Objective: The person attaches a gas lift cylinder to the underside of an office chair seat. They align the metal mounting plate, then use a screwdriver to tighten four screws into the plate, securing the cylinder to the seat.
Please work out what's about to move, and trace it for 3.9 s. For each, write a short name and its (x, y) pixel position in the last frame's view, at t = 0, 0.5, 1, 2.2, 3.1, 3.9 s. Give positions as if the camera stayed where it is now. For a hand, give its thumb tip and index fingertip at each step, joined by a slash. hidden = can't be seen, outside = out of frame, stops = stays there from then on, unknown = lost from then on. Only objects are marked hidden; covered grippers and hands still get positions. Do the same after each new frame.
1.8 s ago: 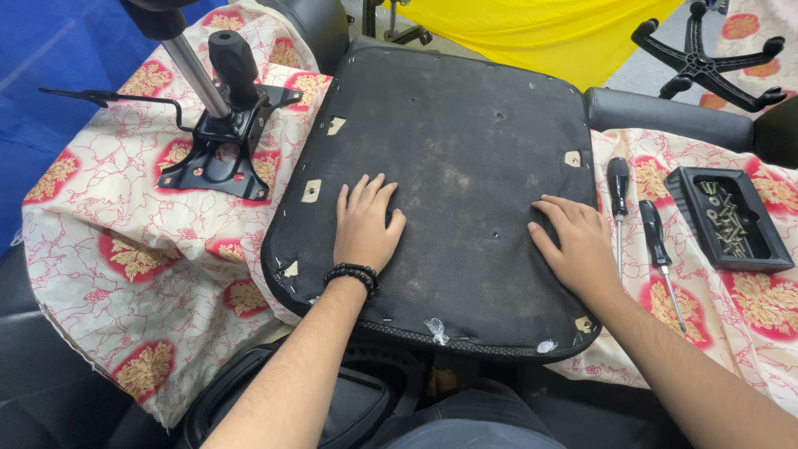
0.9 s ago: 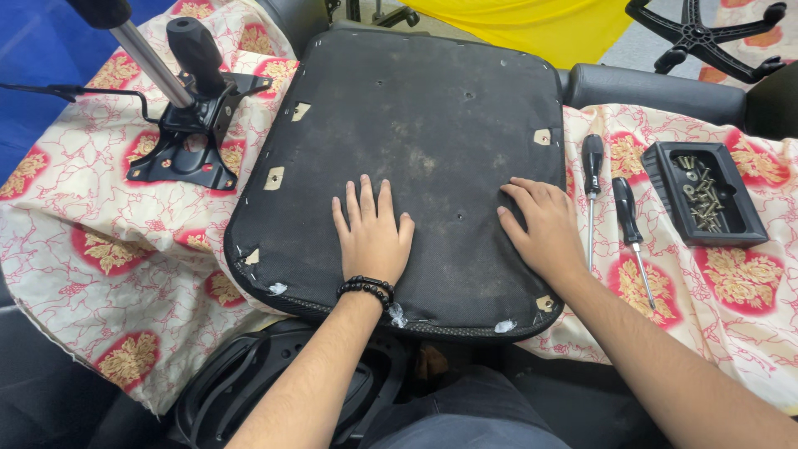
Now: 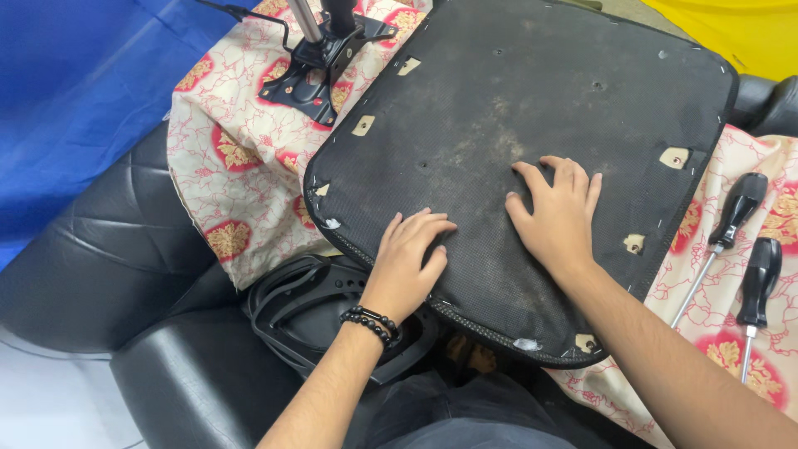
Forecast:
gas lift cylinder with black mounting plate: (314, 41) (314, 41) (314, 41) (310, 21) (300, 16) (295, 31)
left hand: (443, 249)/(451, 227) (379, 211)/(393, 210) (322, 127)/(336, 122) outside outside outside
right hand: (509, 198)/(519, 167) (471, 198)/(481, 164) (458, 209)/(469, 180) (432, 214)/(450, 184) (428, 214)/(450, 183) (434, 217)/(458, 184)

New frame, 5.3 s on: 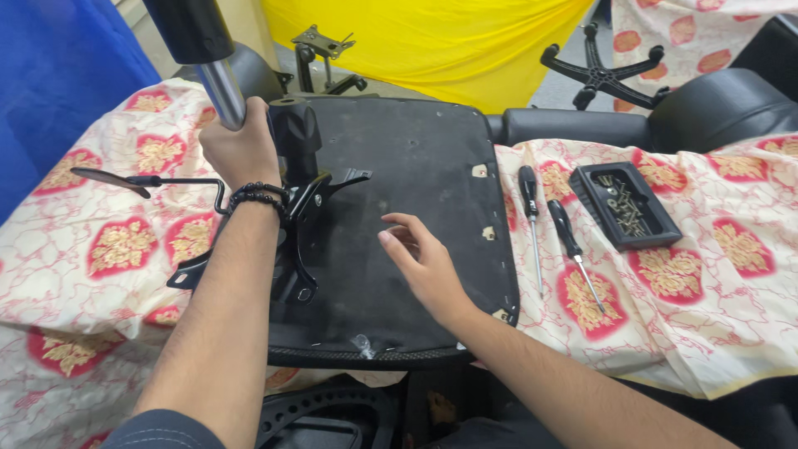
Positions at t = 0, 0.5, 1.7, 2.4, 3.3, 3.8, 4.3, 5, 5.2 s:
gas lift cylinder with black mounting plate: (256, 168) (332, 146) (370, 161) (365, 178) (362, 172) stops
left hand: (256, 100)/(262, 125) (351, 79)/(349, 96) (387, 115)/(381, 128) (304, 261)/(296, 250) (300, 257)/(291, 244) stops
right hand: (386, 238)/(383, 222) (422, 240)/(423, 213) (431, 259)/(421, 251) (421, 255)/(426, 249) (413, 242)/(418, 240) (419, 235)/(418, 235) (415, 241)/(414, 237) stops

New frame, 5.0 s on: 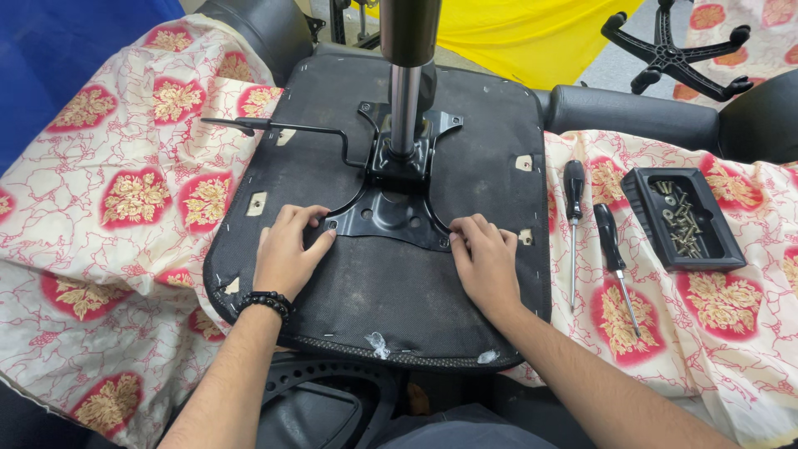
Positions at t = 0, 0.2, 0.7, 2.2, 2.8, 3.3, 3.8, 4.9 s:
left hand: (333, 235)/(326, 214) (330, 232)/(326, 215) (330, 236)/(325, 217) (332, 235)/(330, 216) (424, 250)/(424, 235) (620, 327)/(623, 320) (690, 311)/(680, 304) (689, 299)/(675, 285)
right hand: (453, 235)/(452, 232) (454, 237)/(452, 232) (454, 238)/(452, 232) (455, 238)/(455, 231) (490, 254)/(485, 247) (648, 285)/(641, 277) (699, 229)/(689, 216) (672, 222)/(681, 217)

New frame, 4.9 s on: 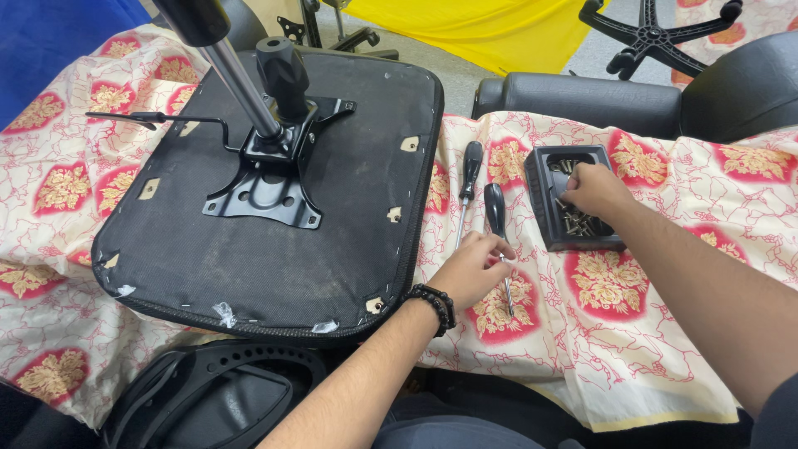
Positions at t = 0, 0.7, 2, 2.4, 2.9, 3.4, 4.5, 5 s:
small metal screw: hidden hidden (342, 230) (298, 223) (276, 224) (281, 226) stops
small metal washer: hidden (472, 211) (296, 224) (291, 225) (284, 226) (285, 227) hidden hidden
left hand: (511, 268)/(509, 256) (467, 210)/(467, 206) (291, 223)/(290, 214) (288, 225)/(284, 221) (282, 228)/(282, 219) (283, 232)/(282, 218) (282, 226)/(280, 222) (280, 223)/(283, 218)
right hand: (563, 198)/(573, 192) (508, 217)/(505, 207) (347, 236)/(354, 225) (302, 222)/(313, 210) (280, 223)/(282, 209) (281, 227)/(278, 215) (286, 222)/(297, 208) (492, 227)/(493, 222)

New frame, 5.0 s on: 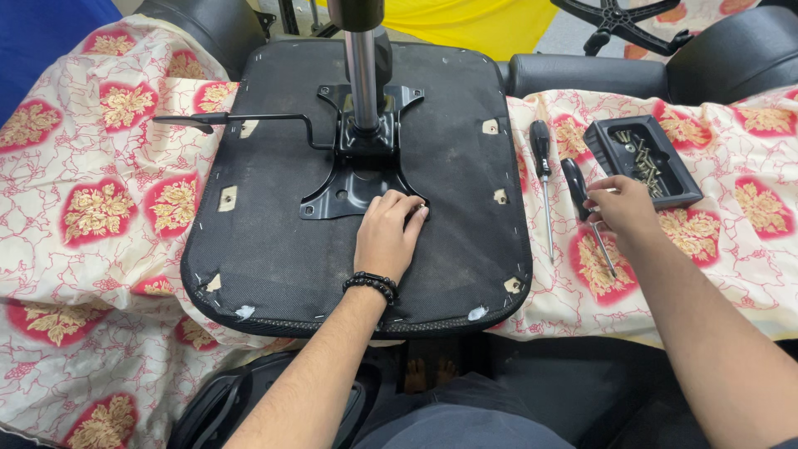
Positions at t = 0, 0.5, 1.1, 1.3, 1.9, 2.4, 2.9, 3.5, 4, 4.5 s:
shorter black-handled screwdriver: (586, 213) (585, 216) (554, 171) (525, 161) (467, 154) (452, 153) (443, 155) (441, 157) (436, 157) (444, 156)
right hand: (594, 199)/(591, 193) (578, 220)/(593, 211) (561, 162)/(555, 162) (527, 159)/(536, 142) (461, 158)/(475, 121) (449, 160)/(455, 115) (439, 163)/(435, 137) (436, 168)/(435, 135) (418, 166)/(430, 117) (436, 168)/(429, 146)

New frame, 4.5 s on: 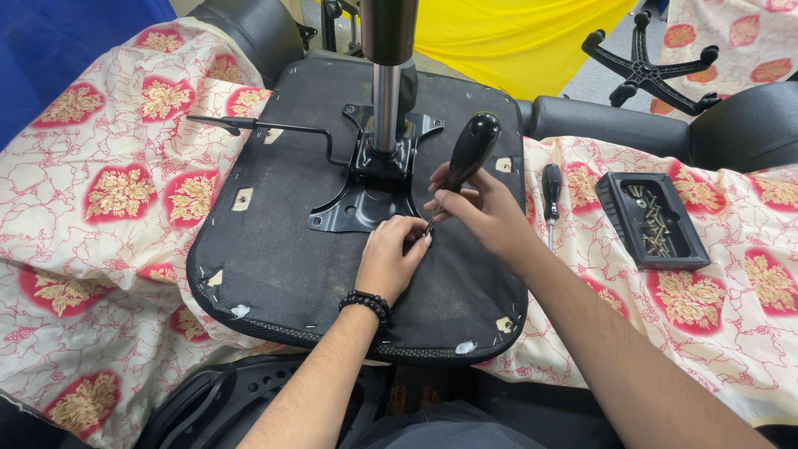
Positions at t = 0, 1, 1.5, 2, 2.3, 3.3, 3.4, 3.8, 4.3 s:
right hand: (439, 197)/(435, 176) (421, 193)/(436, 163) (441, 198)/(450, 176) (450, 197)/(446, 178) (436, 194)/(443, 171) (434, 195)/(447, 159) (427, 197)/(443, 158) (440, 200)/(449, 187) (445, 210)/(437, 189)

